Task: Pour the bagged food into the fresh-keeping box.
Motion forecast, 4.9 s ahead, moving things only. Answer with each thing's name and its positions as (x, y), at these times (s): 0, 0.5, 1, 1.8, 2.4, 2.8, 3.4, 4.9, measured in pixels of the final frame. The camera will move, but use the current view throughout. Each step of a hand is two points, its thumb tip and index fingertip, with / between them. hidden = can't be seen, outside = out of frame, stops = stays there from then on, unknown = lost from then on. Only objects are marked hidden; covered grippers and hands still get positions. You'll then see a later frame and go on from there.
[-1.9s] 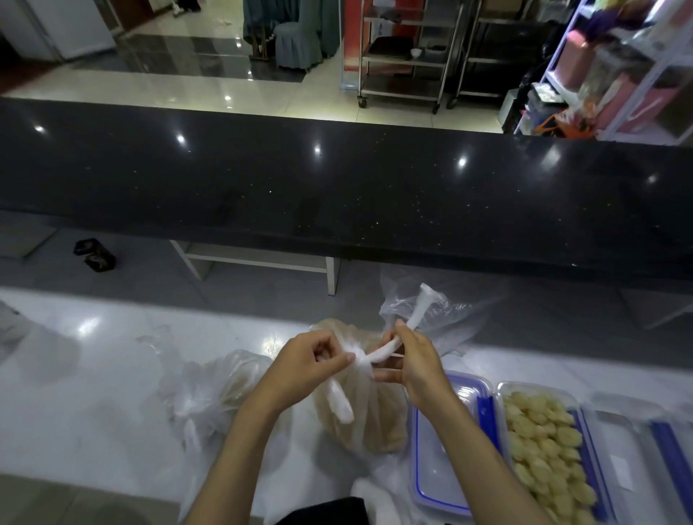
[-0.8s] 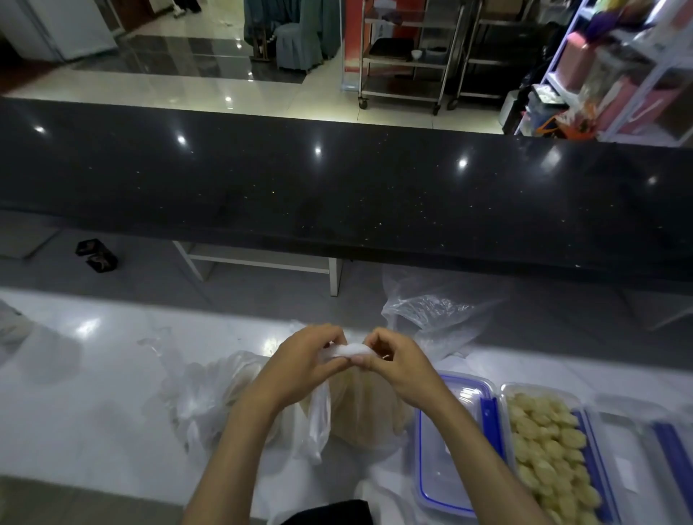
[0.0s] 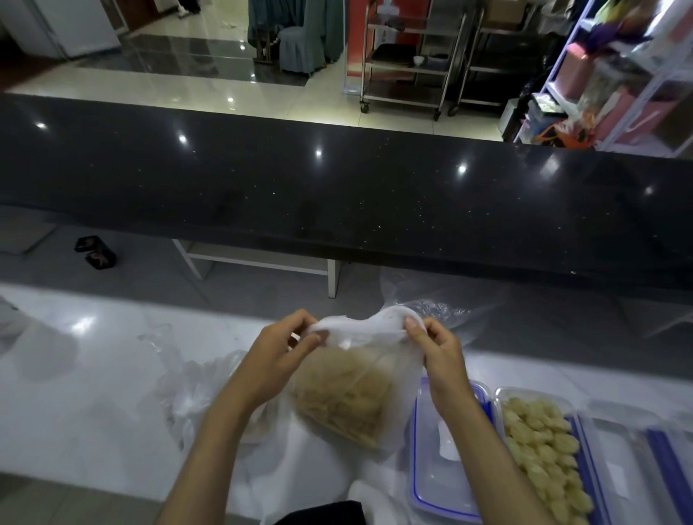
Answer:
translucent white plastic bag: (355, 377) (356, 379) (356, 388) (343, 405) (353, 365) (422, 380) (678, 509) outside
yellow food strips: (344, 394) (342, 400) (351, 402) (339, 416) (345, 379) (404, 398) (651, 507) outside
left hand: (324, 331)/(318, 342) (307, 317)/(307, 307) (335, 411)/(337, 337) (297, 393)/(312, 363) (292, 335)/(306, 326) (370, 324)/(376, 327) (630, 403)/(625, 407) outside
right hand: (408, 321)/(404, 336) (431, 327)/(423, 336) (376, 389)/(430, 308) (398, 394)/(399, 391) (413, 338)/(396, 338) (488, 357)/(469, 348) outside outside

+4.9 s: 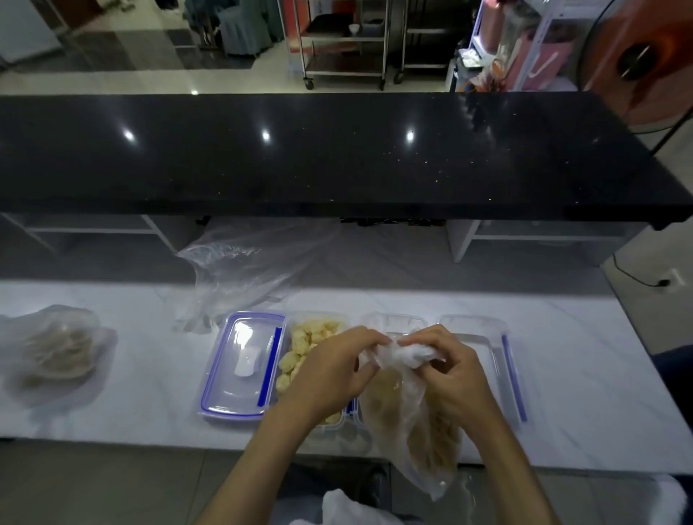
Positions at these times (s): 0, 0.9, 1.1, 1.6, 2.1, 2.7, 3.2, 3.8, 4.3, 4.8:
translucent white plastic bag: (412, 411) (407, 415) (403, 398) (430, 402) (428, 387) (416, 371) (408, 369) (405, 373) (397, 374) (409, 368)
yellow food strips: (417, 424) (419, 430) (418, 420) (430, 428) (432, 420) (406, 400) (401, 402) (397, 408) stops
left hand: (382, 361)/(393, 336) (370, 364)/(372, 356) (349, 359)/(355, 356) (394, 442)/(396, 378) (379, 402)/(384, 390) (384, 355)/(390, 345) (393, 358)/(389, 351) (382, 375)/(375, 374) (368, 421)/(379, 349) (364, 372)/(387, 345)
right hand: (410, 360)/(401, 342) (383, 369)/(381, 356) (413, 355)/(416, 348) (459, 373)/(462, 360) (449, 398)/(450, 370) (456, 347)/(450, 346) (420, 368)/(423, 362) (423, 396)/(423, 360) (426, 413)/(430, 368) (459, 368)/(445, 362)

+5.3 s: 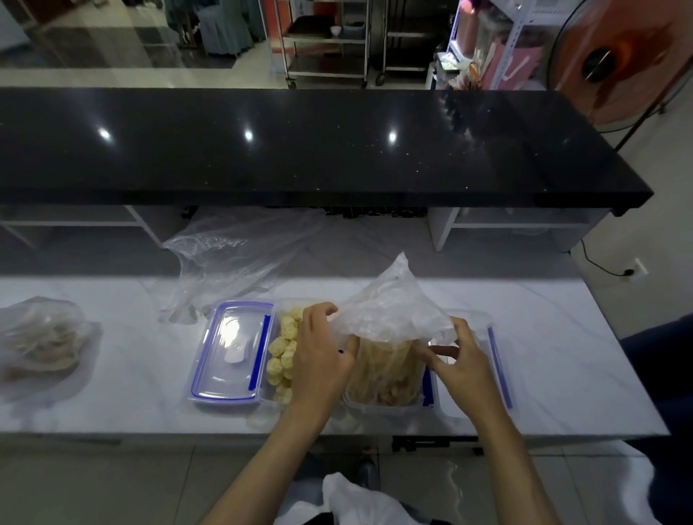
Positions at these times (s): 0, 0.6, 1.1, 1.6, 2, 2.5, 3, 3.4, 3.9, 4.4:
yellow food strips: (386, 372) (386, 373) (392, 372) (395, 381) (394, 386) (390, 386) (390, 387) (396, 372) (399, 381) (389, 385)
left hand: (356, 333)/(336, 308) (361, 381)/(351, 352) (361, 348)/(370, 357) (381, 347)/(368, 331) (371, 358)/(362, 376) (386, 358)/(377, 365) (365, 364)/(370, 358) (370, 333)/(367, 348) (391, 368)/(383, 335) (365, 358)/(378, 350)
right hand: (418, 345)/(434, 320) (410, 377)/(417, 345) (427, 351)/(424, 342) (410, 358)/(418, 334) (423, 363)/(419, 362) (393, 398)/(402, 349) (403, 365)/(411, 359) (421, 357)/(420, 360) (422, 342)/(418, 343) (421, 359)/(419, 357)

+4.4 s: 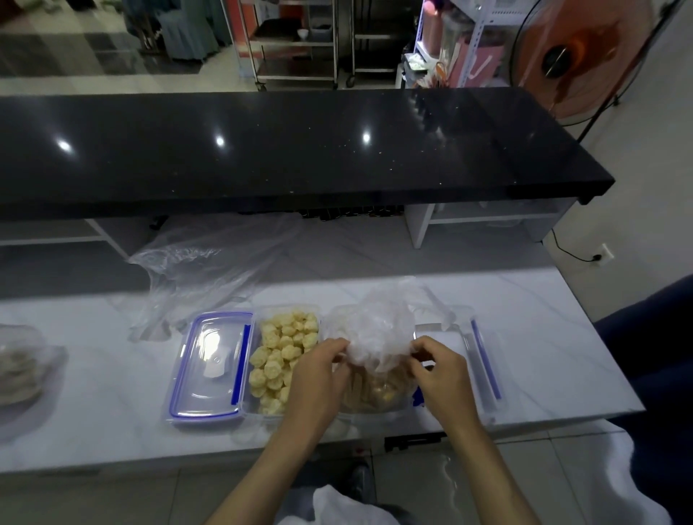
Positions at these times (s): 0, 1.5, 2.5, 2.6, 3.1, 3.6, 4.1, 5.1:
translucent white plastic bag: (374, 341) (376, 333) (364, 322) (357, 322) (356, 324) (362, 309) (367, 315) (369, 305)
yellow food strips: (376, 386) (379, 385) (372, 381) (369, 380) (371, 376) (368, 371) (374, 368) (372, 366)
left hand: (350, 362)/(363, 352) (374, 381)/(369, 339) (347, 338)/(339, 319) (352, 346)/(334, 315) (358, 381)/(336, 321) (344, 334)/(341, 317) (366, 350)/(351, 307) (355, 328)/(338, 286)
right hand: (406, 358)/(404, 356) (400, 379)/(394, 369) (400, 349)/(411, 315) (390, 365)/(420, 308) (395, 366)/(400, 366) (391, 356)/(394, 352) (397, 355)/(397, 345) (407, 327)/(395, 322)

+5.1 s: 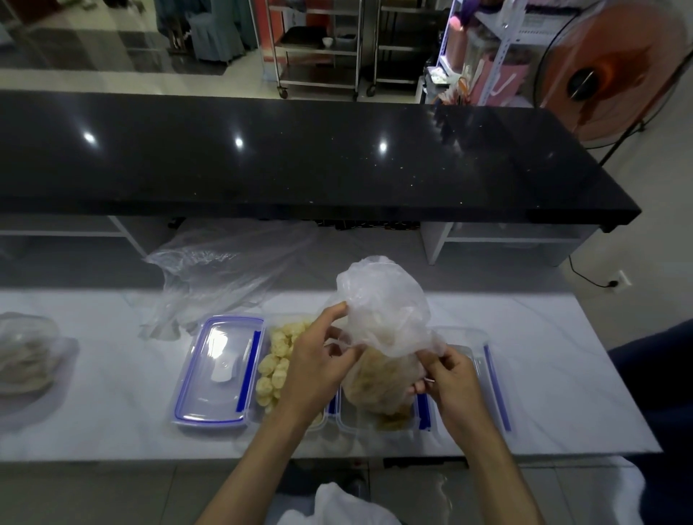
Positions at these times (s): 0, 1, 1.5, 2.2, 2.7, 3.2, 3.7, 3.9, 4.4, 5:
left hand: (367, 345)/(353, 302) (365, 361)/(367, 354) (364, 348)/(364, 337) (366, 344)/(365, 330) (361, 334)/(358, 319) (348, 327)/(345, 312) (350, 328)/(346, 313) (349, 328)/(345, 312) (349, 328)/(345, 311) (349, 324)/(343, 306)
right hand: (421, 348)/(408, 342) (413, 400)/(419, 387) (405, 392)/(410, 382) (394, 377)/(410, 357) (403, 360)/(407, 358) (404, 387)/(411, 387) (398, 416)/(408, 419) (392, 419)/(406, 423) (392, 409)/(406, 413) (390, 384)/(403, 386)

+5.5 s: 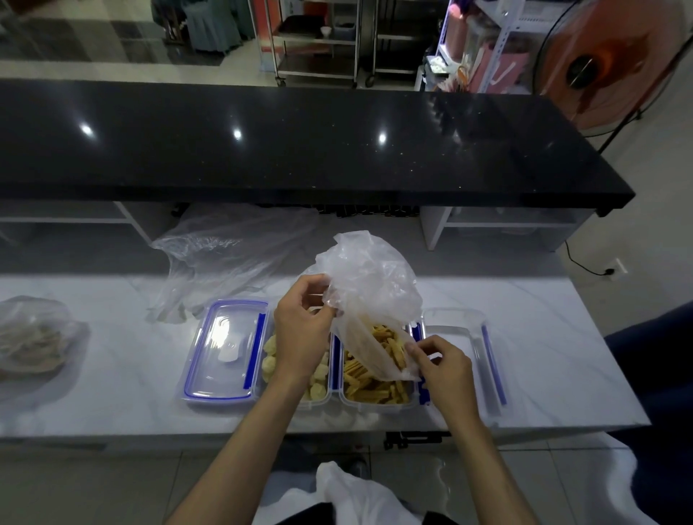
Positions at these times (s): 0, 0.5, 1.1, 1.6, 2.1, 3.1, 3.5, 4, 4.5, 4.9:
translucent white plastic bag: (370, 294) (365, 292) (364, 271) (311, 271) (214, 263) (193, 257) (212, 257) (174, 245) (144, 246) (144, 246)
left hand: (336, 296)/(333, 278) (329, 294)/(326, 276) (339, 254)/(337, 245) (311, 308)/(272, 258) (147, 298)/(147, 285) (181, 293)/(194, 256) (201, 284)/(213, 259) (171, 286)/(179, 256) (120, 309)/(123, 290) (7, 349)/(3, 307)
right hand: (410, 346)/(412, 355) (415, 344)/(423, 352) (357, 277)/(387, 221) (333, 246)/(325, 244) (321, 258)/(321, 253) (233, 272)/(231, 238) (216, 288)/(224, 263) (201, 270)/(215, 246) (181, 287)/(189, 278) (116, 314)/(126, 303)

